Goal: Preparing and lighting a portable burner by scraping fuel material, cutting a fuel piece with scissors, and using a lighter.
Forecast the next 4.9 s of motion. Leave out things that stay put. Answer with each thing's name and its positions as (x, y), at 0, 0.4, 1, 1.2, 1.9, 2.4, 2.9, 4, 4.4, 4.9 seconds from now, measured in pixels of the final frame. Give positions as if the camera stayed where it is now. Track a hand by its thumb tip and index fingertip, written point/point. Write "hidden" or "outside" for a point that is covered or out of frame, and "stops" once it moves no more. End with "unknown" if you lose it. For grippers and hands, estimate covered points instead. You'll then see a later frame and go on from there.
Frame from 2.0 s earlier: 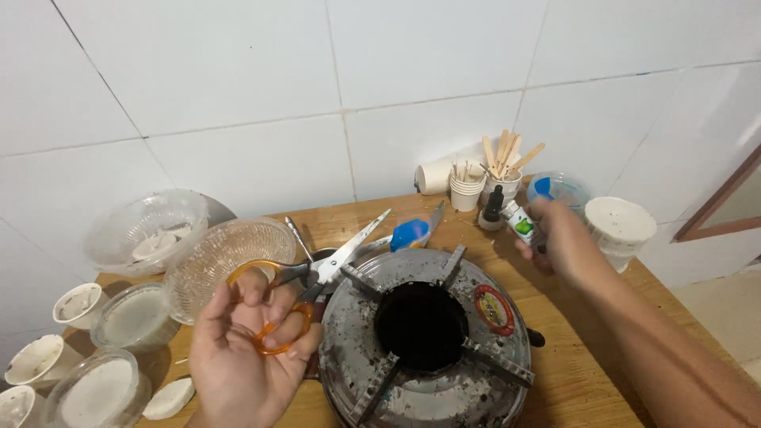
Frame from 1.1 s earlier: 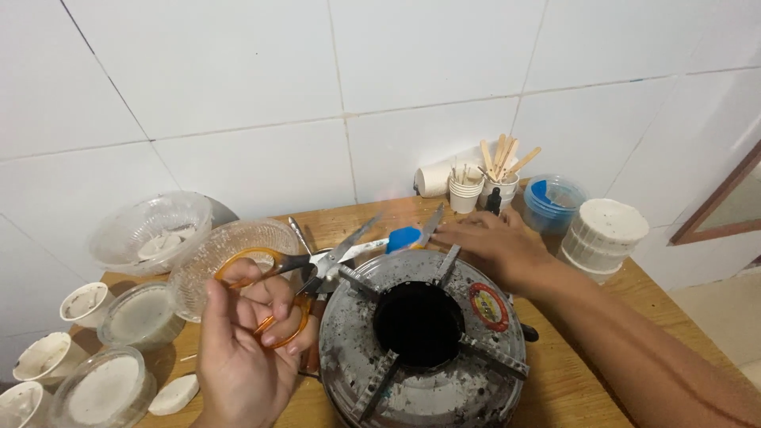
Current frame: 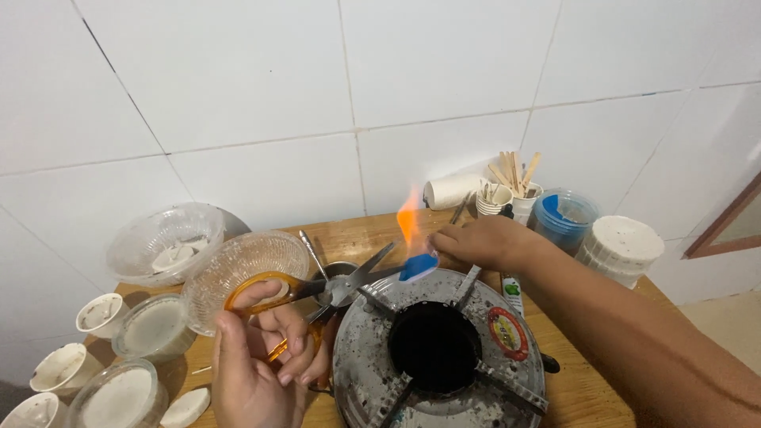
orange-handled scissors: (337, 289) (312, 279) (267, 256) (276, 261) (349, 303) (352, 310) (357, 319) (351, 323) (313, 280) (324, 287)
blue fuel piece: (417, 266) (393, 241) (340, 213) (350, 219) (429, 300) (436, 330) (433, 349) (442, 383) (442, 383) (433, 376)
yellow-handled knife: (453, 219) (435, 220) (428, 190) (445, 155) (745, 144) (568, 219) (502, 267) (500, 272) (512, 268) (468, 288)
left hand: (221, 314)/(277, 286) (188, 317)/(243, 284) (140, 317)/(187, 276) (154, 315)/(201, 278) (252, 296)/(300, 303) (269, 276)/(309, 288) (284, 274)/(319, 290) (278, 274)/(312, 289) (213, 270)/(255, 274) (222, 273)/(269, 278)
right hand: (468, 256)/(438, 246) (446, 235)/(433, 228) (450, 192)/(427, 194) (474, 164)/(438, 155) outside (605, 208)/(589, 196) (530, 221)/(512, 237) (531, 215)/(527, 224) (548, 206)/(547, 214) (487, 252)/(483, 249)

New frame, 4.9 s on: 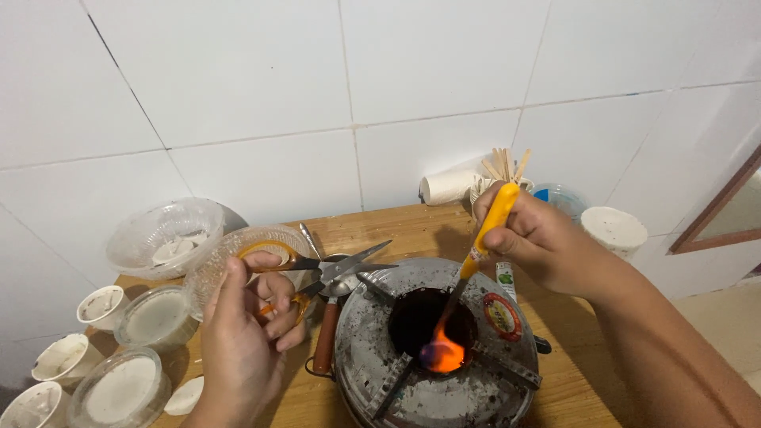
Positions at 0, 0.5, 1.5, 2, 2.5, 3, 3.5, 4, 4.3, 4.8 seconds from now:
orange-handled scissors: (329, 272) (331, 274) (333, 275) (335, 275) (330, 272) (320, 267) (327, 280) (333, 288) (351, 291) (339, 284)
blue fuel piece: (435, 355) (437, 356) (434, 354) (439, 345) (447, 329) stops
yellow-handled knife: (468, 269) (504, 262) (478, 276) (483, 263) (536, 228) (567, 194) (509, 265) (525, 264) stops
left hand: (232, 257)/(276, 263) (235, 257)/(279, 265) (236, 258)/(278, 264) (238, 258)/(280, 266) (230, 261)/(274, 267) (213, 270)/(268, 273) (227, 298)/(271, 300) (306, 353)/(323, 327) (377, 357)/(345, 384) (378, 363)/(344, 373)
right hand: (486, 234)/(482, 233) (530, 213)/(523, 218) (500, 233)/(494, 236) (513, 219)/(507, 222) (571, 174)/(559, 185) (617, 164)/(615, 170) (540, 313)/(512, 281) (544, 311)/(528, 281) (503, 316)/(477, 288) (373, 346)/(370, 349)

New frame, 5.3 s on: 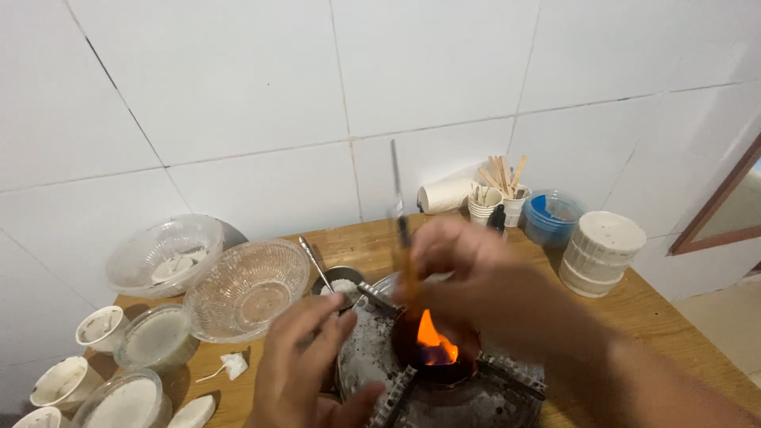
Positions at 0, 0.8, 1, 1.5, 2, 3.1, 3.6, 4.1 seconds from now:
orange-handled scissors: (403, 226) (525, 282) (515, 279) stops
round metal portable burner: (438, 354) (438, 354) (438, 354) (441, 329) (441, 326) stops
left hand: (380, 381)/(346, 311) (376, 384)/(328, 402) (377, 387)/(336, 412) (400, 399)/(350, 403) (402, 388)/(359, 396) (395, 399)/(354, 395) (338, 353)/(306, 372) (338, 342)/(330, 370)
right hand: (395, 298)/(408, 275) (566, 306)/(555, 301) (579, 356)/(552, 359) (539, 342)/(562, 350) (533, 324)/(531, 330) (535, 313)/(524, 307) (528, 337)/(514, 300) (532, 335)/(516, 299)

